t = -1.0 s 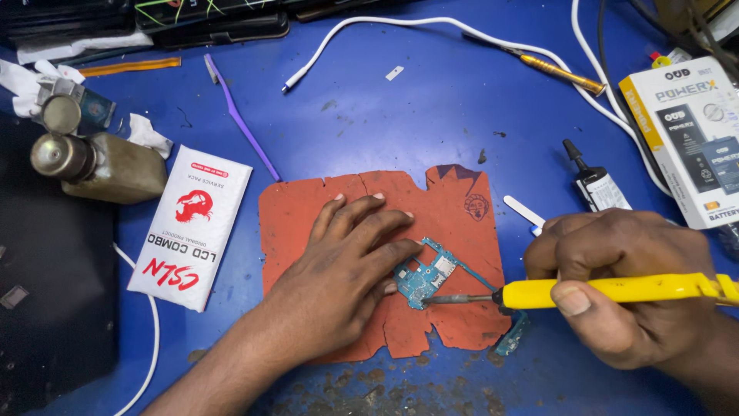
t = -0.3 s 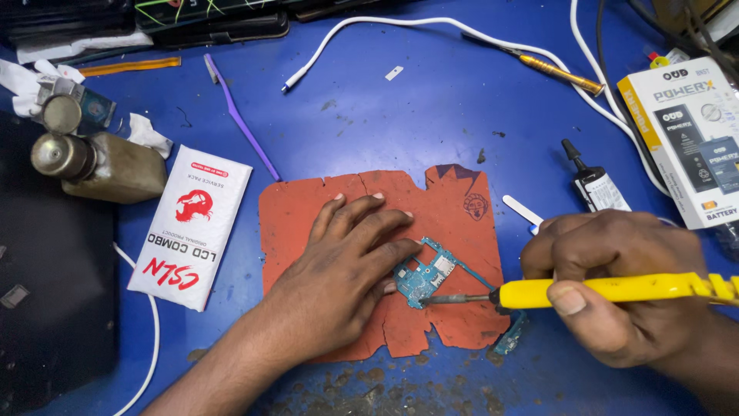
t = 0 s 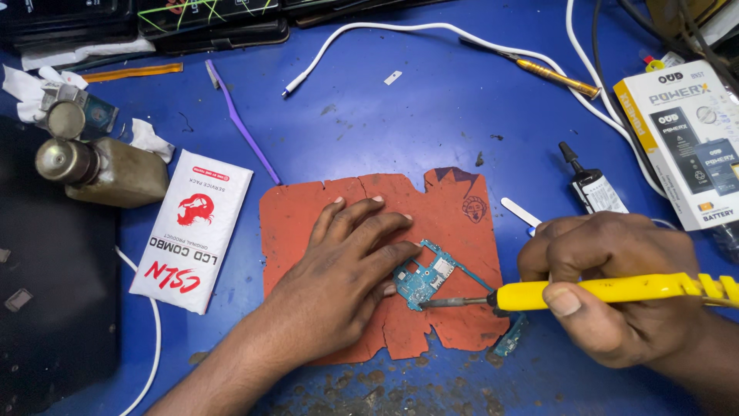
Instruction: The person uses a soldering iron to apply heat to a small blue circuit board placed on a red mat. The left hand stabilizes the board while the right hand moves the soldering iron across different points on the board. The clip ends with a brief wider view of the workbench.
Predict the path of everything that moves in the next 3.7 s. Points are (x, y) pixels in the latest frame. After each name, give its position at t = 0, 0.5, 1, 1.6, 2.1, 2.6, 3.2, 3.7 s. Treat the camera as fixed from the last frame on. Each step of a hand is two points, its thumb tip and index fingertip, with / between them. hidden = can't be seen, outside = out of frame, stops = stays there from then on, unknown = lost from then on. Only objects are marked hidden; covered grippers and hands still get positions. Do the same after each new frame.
yellow soldering iron: (577, 292) (582, 288) (587, 282) (587, 283) (573, 277) (581, 278) stops
right hand: (554, 282)/(565, 275) (558, 276)/(569, 268) (563, 272)/(573, 263) (565, 269)/(576, 259) (554, 264)/(569, 255) (560, 266)/(571, 257) stops

